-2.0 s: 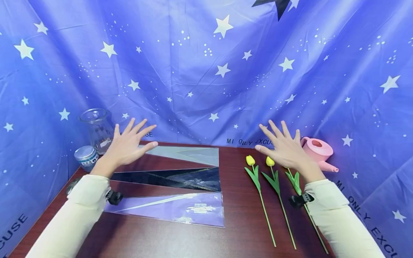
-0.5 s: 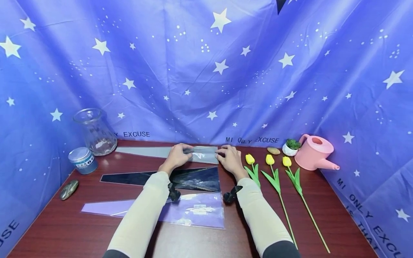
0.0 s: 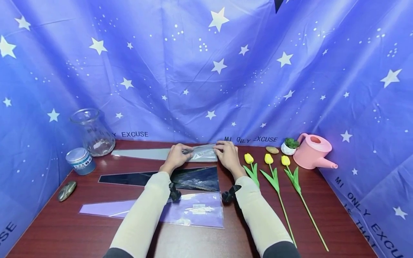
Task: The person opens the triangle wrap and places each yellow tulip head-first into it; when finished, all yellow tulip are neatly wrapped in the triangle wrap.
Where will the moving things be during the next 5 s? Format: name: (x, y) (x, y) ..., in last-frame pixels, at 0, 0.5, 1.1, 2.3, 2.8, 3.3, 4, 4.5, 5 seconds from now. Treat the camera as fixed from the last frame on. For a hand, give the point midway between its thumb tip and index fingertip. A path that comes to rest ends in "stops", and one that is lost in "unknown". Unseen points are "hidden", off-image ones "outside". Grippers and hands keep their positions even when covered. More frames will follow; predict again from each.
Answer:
yellow tulip with green stem: (258, 185) (258, 185) (258, 185) (258, 185) (258, 195) (259, 174) (259, 141) (252, 140) (239, 145)
right hand: (216, 149) (214, 147) (226, 149) (264, 199) (265, 200) (262, 179) (260, 142) (250, 142) (237, 147)

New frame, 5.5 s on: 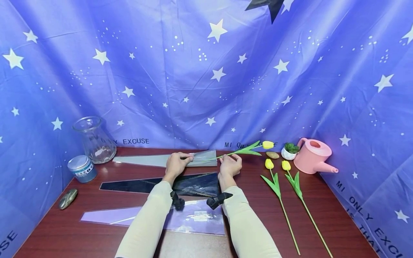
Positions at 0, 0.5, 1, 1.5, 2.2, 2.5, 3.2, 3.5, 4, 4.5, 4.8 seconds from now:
yellow tulip with green stem: (231, 153) (225, 156) (220, 159) (223, 160) (223, 159) (223, 159) (219, 158) (212, 159) (196, 160) stops
right hand: (230, 155) (225, 157) (227, 155) (252, 149) (254, 154) (253, 156) (249, 156) (243, 157) (229, 160) (226, 160) (233, 156)

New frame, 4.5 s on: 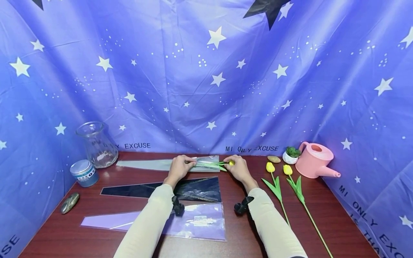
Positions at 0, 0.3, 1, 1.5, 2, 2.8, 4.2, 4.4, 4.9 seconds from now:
black triangular flower wrap: (176, 190) (176, 190) (176, 190) (176, 190) (176, 190) (176, 190) (161, 190) stops
yellow tulip with green stem: (196, 164) (196, 164) (197, 164) (192, 164) (187, 165) (186, 164) (176, 163) stops
left hand: (199, 163) (198, 162) (199, 162) (199, 162) (200, 161) (200, 161) (198, 189) stops
right hand: (227, 164) (233, 160) (238, 165) (229, 162) (220, 163) (222, 164) (218, 190) (218, 189) (218, 184)

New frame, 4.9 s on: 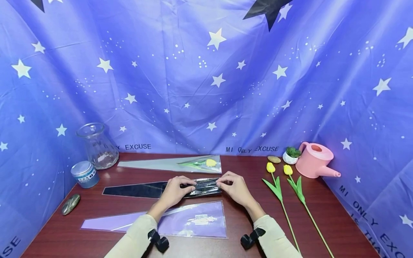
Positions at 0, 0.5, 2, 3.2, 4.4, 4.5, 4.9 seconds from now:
yellow tulip with green stem: (281, 201) (281, 201) (283, 202) (272, 178) (244, 176) (242, 176) (235, 178)
right hand: (219, 184) (240, 181) (288, 215) (272, 185) (241, 178) (240, 179) (231, 180)

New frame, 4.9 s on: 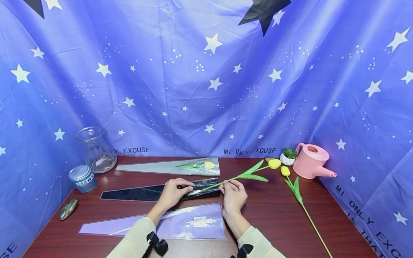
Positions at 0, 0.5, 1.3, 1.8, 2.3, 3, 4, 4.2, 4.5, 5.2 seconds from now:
yellow tulip with green stem: (233, 179) (232, 178) (226, 184) (231, 186) (230, 187) (229, 186) (199, 190) stops
right hand: (230, 181) (227, 181) (228, 180) (264, 167) (266, 181) (263, 187) (233, 189) (231, 190) (230, 190) (241, 187)

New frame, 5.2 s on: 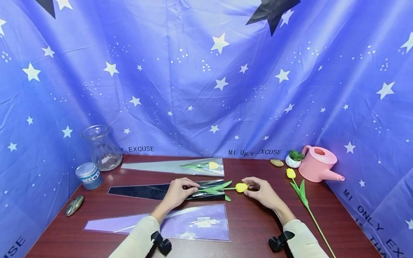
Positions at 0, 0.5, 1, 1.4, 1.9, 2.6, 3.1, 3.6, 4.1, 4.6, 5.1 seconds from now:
purple triangular flower wrap: (168, 224) (168, 224) (168, 224) (168, 224) (168, 224) (168, 224) (168, 224) (159, 222) stops
yellow tulip with green stem: (201, 190) (198, 191) (191, 190) (187, 189) (182, 188) (175, 188) stops
left hand: (201, 189) (201, 189) (202, 188) (202, 188) (203, 187) (203, 185) (203, 216) (202, 219) (203, 219) (202, 216) (202, 214)
right hand: (246, 188) (241, 191) (229, 190) (223, 190) (219, 188) (236, 193) (227, 216) (225, 221) (226, 216) (227, 211) (283, 200)

